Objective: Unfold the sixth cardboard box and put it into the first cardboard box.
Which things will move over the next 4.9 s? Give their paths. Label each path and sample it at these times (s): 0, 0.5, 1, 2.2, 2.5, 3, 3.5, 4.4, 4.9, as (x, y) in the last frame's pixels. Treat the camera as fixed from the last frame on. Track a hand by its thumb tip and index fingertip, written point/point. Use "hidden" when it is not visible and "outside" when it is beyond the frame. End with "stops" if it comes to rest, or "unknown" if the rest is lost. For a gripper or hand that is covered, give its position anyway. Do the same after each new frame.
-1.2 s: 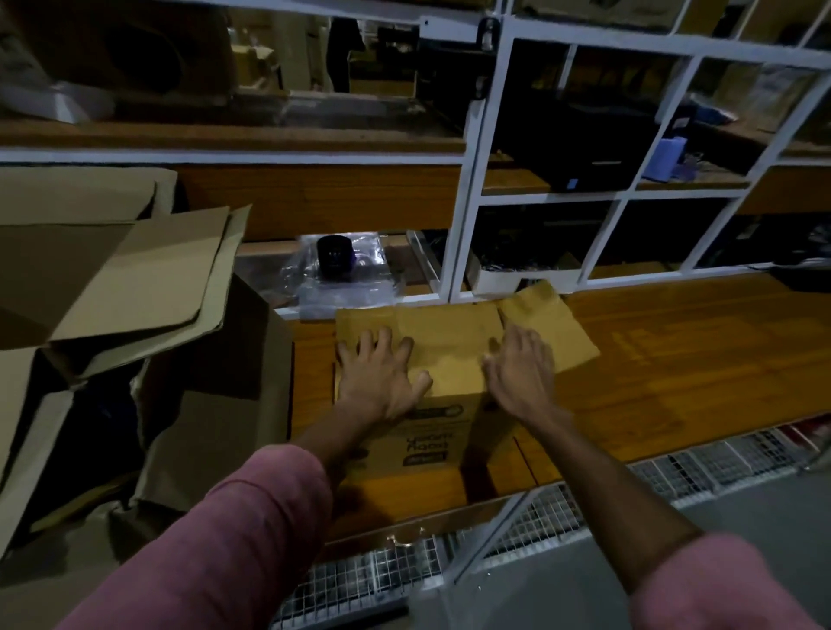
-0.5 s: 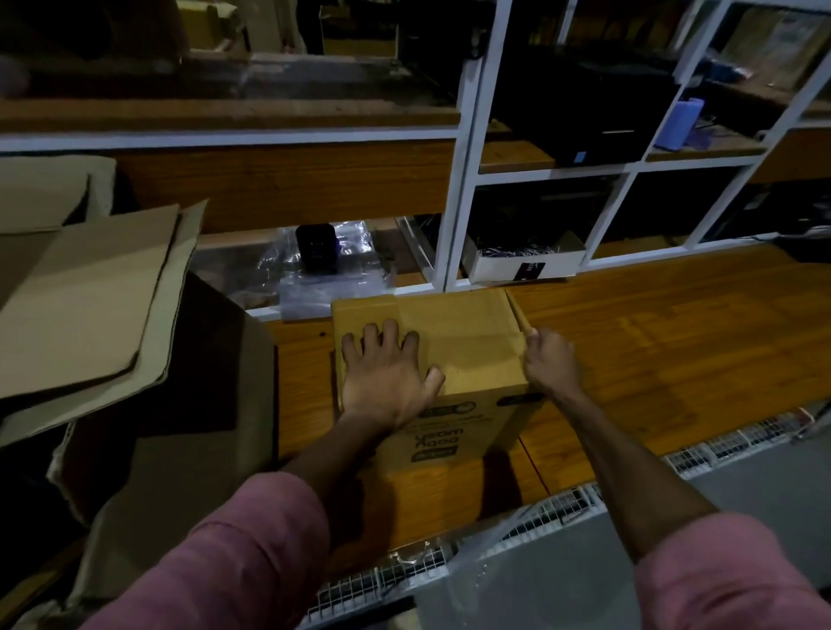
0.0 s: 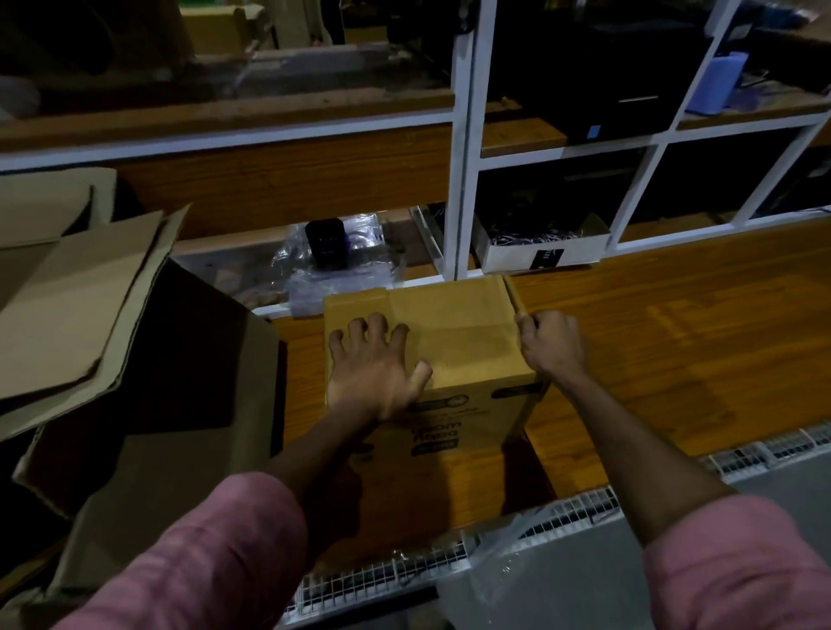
small yellow-brown cardboard box: (435, 366) (436, 372) (436, 385) (438, 368) (437, 365) (433, 361) (444, 365) (439, 363) (436, 366)
left hand: (425, 359)/(398, 330) (421, 297)/(407, 326) (428, 410)/(416, 392) (348, 368)/(335, 344) (379, 353)/(355, 306) (372, 341)/(341, 317) (367, 339)/(341, 313) (413, 389)/(384, 388) (405, 402)/(402, 382)
right hand: (523, 310)/(527, 340) (453, 276)/(465, 298) (435, 417)/(438, 418) (433, 399)/(437, 397) (425, 402)/(440, 401) (419, 310)/(423, 263) (429, 291)/(425, 280) (456, 399)/(457, 377) (472, 406)/(458, 381)

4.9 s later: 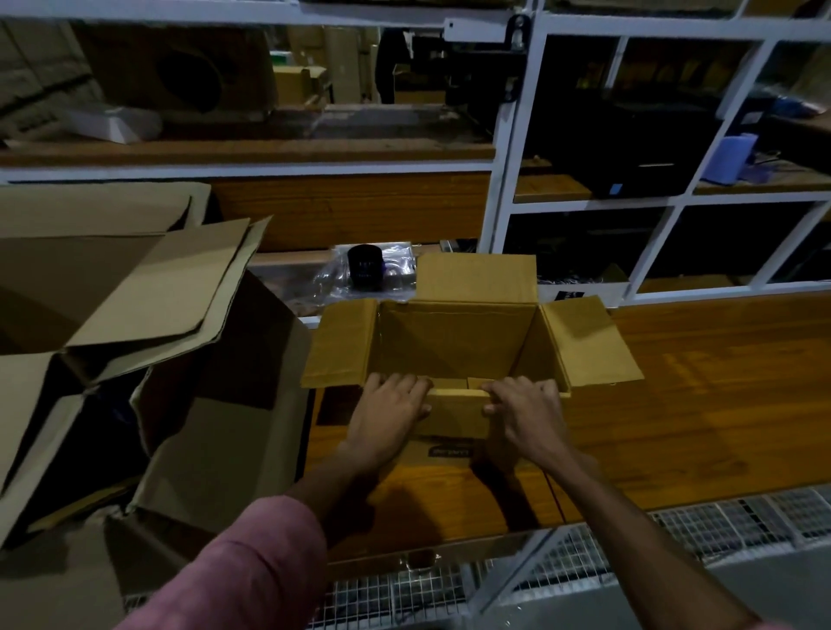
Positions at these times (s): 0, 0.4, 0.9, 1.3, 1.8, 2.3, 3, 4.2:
small yellow-brown cardboard box: (462, 373) (458, 374) (464, 375) (463, 366) (476, 321) (475, 151) outside outside
left hand: (432, 400)/(430, 384) (433, 396)/(431, 403) (417, 443)/(387, 379) (420, 441)/(409, 364) (420, 379)/(422, 310) (398, 227)/(384, 110) outside outside
right hand: (492, 413)/(481, 388) (502, 412)/(482, 380) (526, 431)/(552, 385) (498, 443)/(525, 371) (520, 390)/(549, 316) (535, 238)/(600, 114) (146, 119)/outside outside

